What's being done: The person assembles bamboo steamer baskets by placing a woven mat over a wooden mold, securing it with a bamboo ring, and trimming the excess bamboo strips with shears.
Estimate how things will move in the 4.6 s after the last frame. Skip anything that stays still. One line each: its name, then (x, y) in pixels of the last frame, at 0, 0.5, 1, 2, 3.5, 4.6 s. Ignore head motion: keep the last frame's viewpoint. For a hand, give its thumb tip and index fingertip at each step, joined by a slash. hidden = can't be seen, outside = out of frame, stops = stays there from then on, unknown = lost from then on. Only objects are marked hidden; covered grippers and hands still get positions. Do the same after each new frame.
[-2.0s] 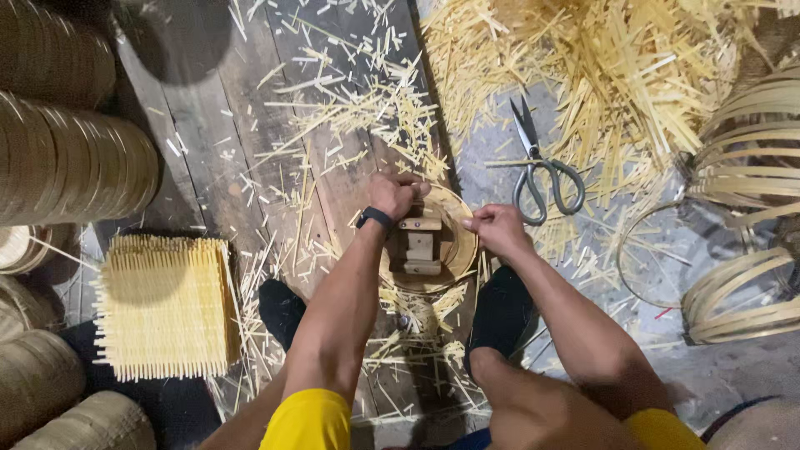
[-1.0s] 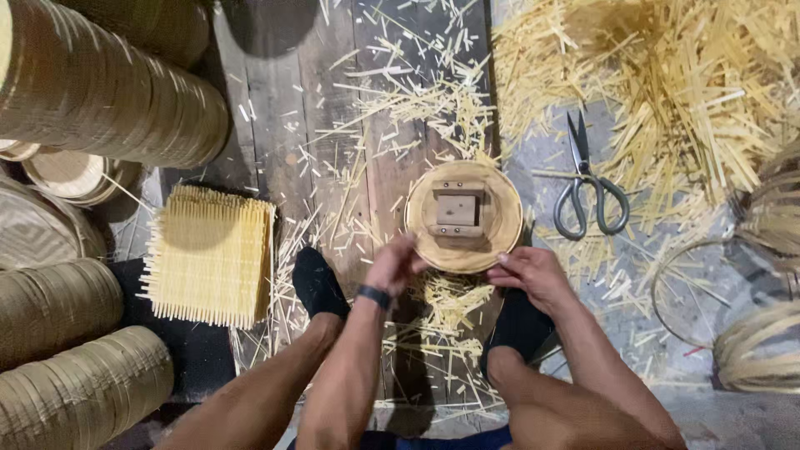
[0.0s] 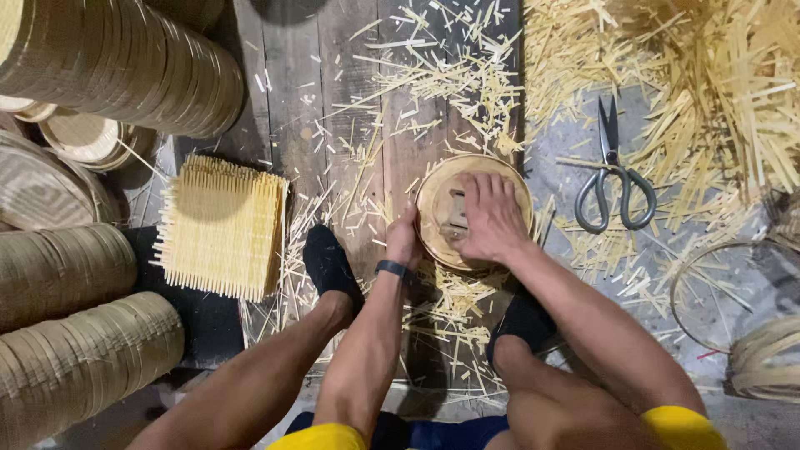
round wooden mold with handle: (472, 212) (472, 224) (467, 233) (519, 206) hidden hidden
round woven bamboo tray: (472, 214) (472, 225) (465, 234) (347, 33) stops
woven bamboo mat: (221, 229) (221, 229) (221, 229) (221, 229) (479, 193) (474, 181)
thin bamboo ring: (725, 296) (725, 296) (725, 296) (725, 296) (725, 296) outside
left hand: (409, 203)/(424, 210) (407, 187)/(429, 197) (413, 195)/(424, 202) (416, 161)/(423, 153) (460, 271)/(478, 242) (416, 190)/(377, 169)
right hand: (454, 239)/(468, 173) (466, 261)/(456, 199) (460, 274)/(448, 213) (574, 211)/(549, 189) (549, 203)/(539, 197) (712, 314)/(715, 310)

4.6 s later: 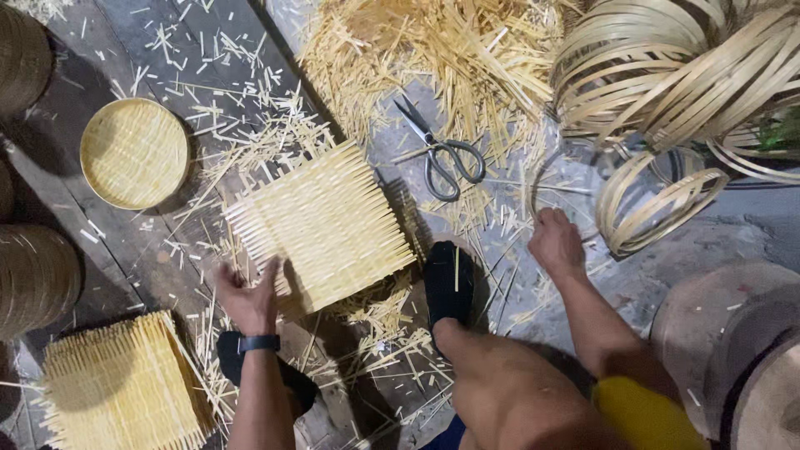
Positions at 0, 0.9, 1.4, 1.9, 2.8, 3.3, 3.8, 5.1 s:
woven bamboo mat: (321, 228) (321, 228) (321, 228) (321, 228) (321, 228) (321, 228) (321, 228) (325, 205)
thin bamboo ring: (578, 194) (360, 303) (374, 291) (333, 241) (316, 234) (317, 231) (319, 232) (318, 222)
left hand: (271, 260)/(225, 263) (288, 218)/(326, 250) (269, 216)/(312, 255) (227, 221)/(253, 228) (262, 252)/(253, 247) (267, 251)/(260, 254) (266, 250)/(261, 253) (278, 189)/(278, 183)
right hand: (537, 223)/(538, 219) (324, 266)/(312, 248) (313, 259)/(321, 251) (384, 155)/(383, 182) (360, 198)/(362, 191) (365, 201)/(366, 194) (367, 200)/(372, 193) (322, 292)/(299, 255)

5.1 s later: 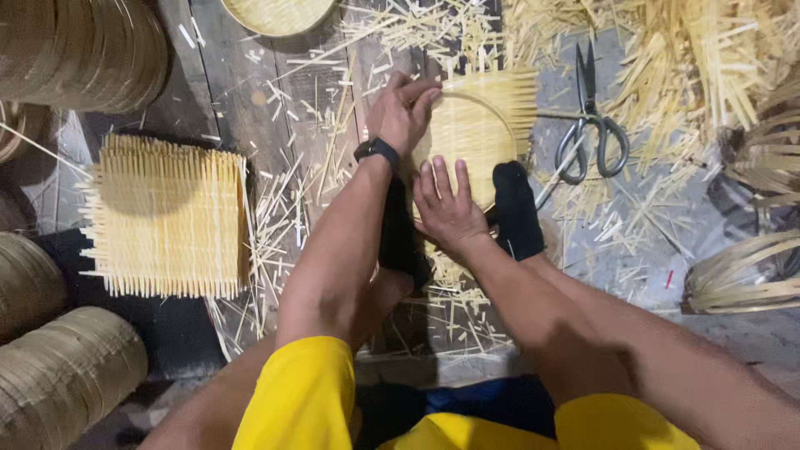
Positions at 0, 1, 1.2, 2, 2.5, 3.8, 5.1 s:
round wooden mold with handle: hidden hidden (463, 206) (444, 152) (447, 172) (446, 180) (442, 174)
black metal shears: (591, 122) (591, 122) (591, 122) (583, 173) (520, 151) (527, 146) (502, 135)
woven bamboo mat: (472, 135) (455, 170) (478, 147) (450, 147) (450, 170) (450, 178) (446, 172)
thin bamboo ring: (460, 150) (454, 169) (475, 144) hidden hidden hidden hidden
left hand: (434, 93)/(434, 86) (454, 122)/(433, 99) (449, 169)/(441, 136) (472, 184)/(413, 124) (462, 198)/(433, 127) (476, 178)/(422, 139) (471, 192)/(424, 144)
right hand: (417, 221)/(418, 174) (589, 101)/(593, 117) (669, 178)/(688, 194) (567, 207)/(580, 196) (535, 164)/(549, 150) (534, 156)/(557, 148) (524, 146)/(540, 139)

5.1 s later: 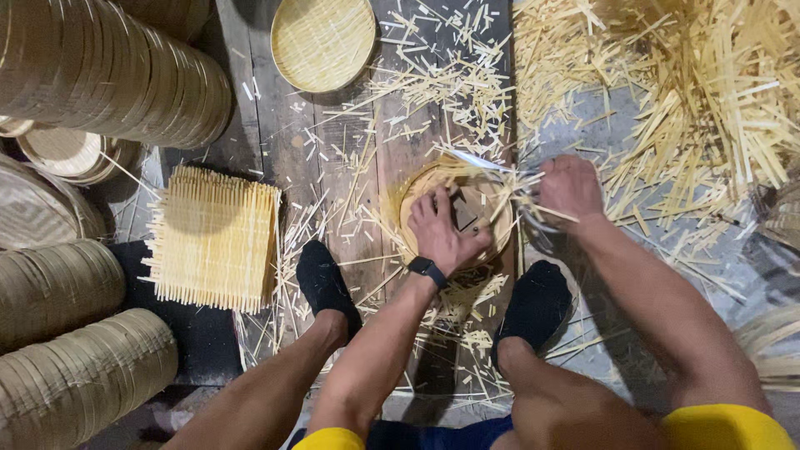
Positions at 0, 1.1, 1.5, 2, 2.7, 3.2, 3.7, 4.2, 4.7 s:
black metal shears: (515, 179) (534, 181) (527, 184) (539, 176) (623, 175) stops
woven bamboo mat: (458, 212) (460, 220) (445, 226) (452, 218) (472, 220) (474, 223) (472, 226) (470, 220) (460, 229)
left hand: (483, 232)/(440, 186) (481, 237)/(498, 189) (502, 241)/(478, 179) (475, 248)/(489, 210) (433, 164)/(439, 150) (486, 165)/(475, 162) (422, 208)/(415, 205) (429, 235)/(427, 239) (433, 242)/(428, 234)
right hand: (541, 188)/(558, 182) (553, 202)/(569, 180) (554, 197)/(575, 188) (569, 192)/(581, 184) (537, 186)/(532, 178) (515, 210)/(523, 211) (520, 232)/(521, 230) (508, 249)/(505, 254) (508, 241)/(520, 238)

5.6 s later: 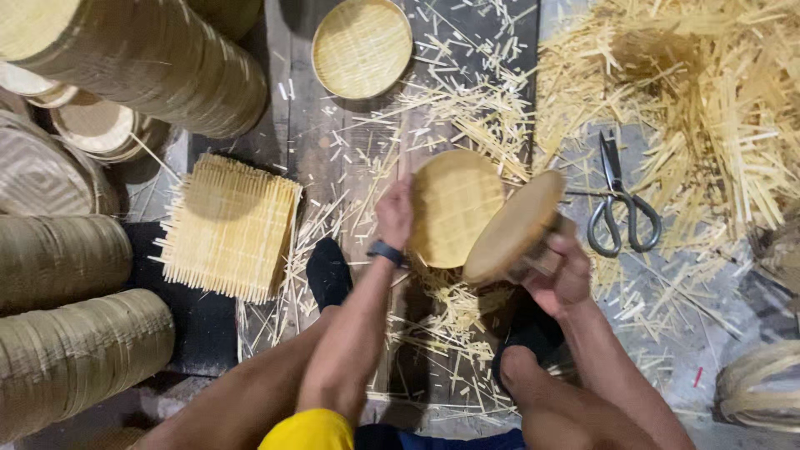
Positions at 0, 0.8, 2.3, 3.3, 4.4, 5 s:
round wooden mold with handle: (516, 229) (534, 269) (501, 240) (469, 208) hidden hidden
woven bamboo mat: (455, 209) (437, 122) (9, 26) stops
woven bamboo mat: (229, 229) (229, 229) (229, 229) (360, 158) (462, 212) (462, 212)
thin bamboo ring: (455, 209) (441, 123) outside hidden hidden hidden
left hand: (407, 181)/(416, 182) (427, 194)/(438, 171) (141, 91)/(75, 46) (368, 210)/(365, 210) (397, 213)/(384, 205) (372, 197)/(354, 184)
right hand: (549, 238)/(537, 215) (559, 297)/(547, 252) (531, 262)/(515, 236) (530, 243)/(512, 257) (780, 347)/outside (724, 380)/(729, 368)

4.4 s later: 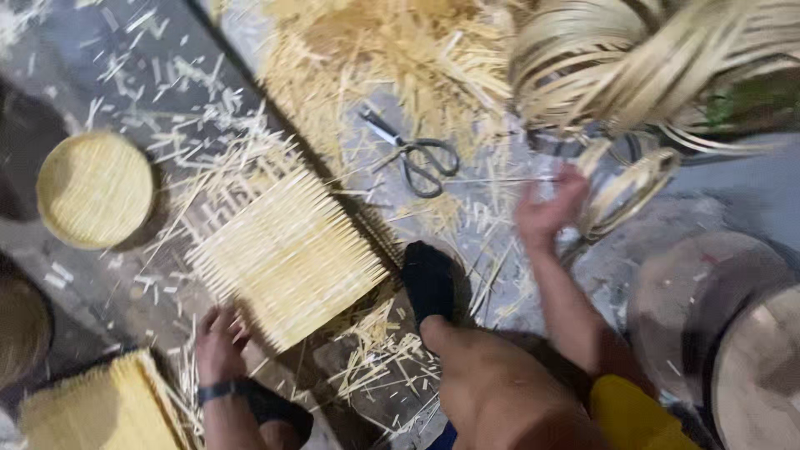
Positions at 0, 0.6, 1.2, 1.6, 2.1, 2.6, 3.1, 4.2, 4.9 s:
woven bamboo mat: (290, 259) (290, 259) (290, 259) (290, 259) (290, 259) (290, 259) (290, 259) (290, 259) (287, 237)
thin bamboo ring: hidden (532, 199) (350, 279) (327, 334) (246, 275) (238, 281) (281, 268) (286, 263) (278, 251)
left hand: (230, 305)/(219, 306) (186, 314)/(162, 317) (278, 248)/(297, 239) (192, 251)/(250, 299) (132, 295)/(158, 291) (119, 315)/(138, 299) (233, 297)/(222, 293) (239, 296)/(234, 297) (240, 224)/(242, 217)
right hand: (526, 183)/(554, 172) (516, 229)/(515, 219) (340, 222)/(331, 197) (247, 299)/(247, 291) (263, 178)/(277, 205) (271, 216)/(281, 215) (314, 230)/(306, 215) (323, 226)/(326, 215) (292, 329)/(260, 292)

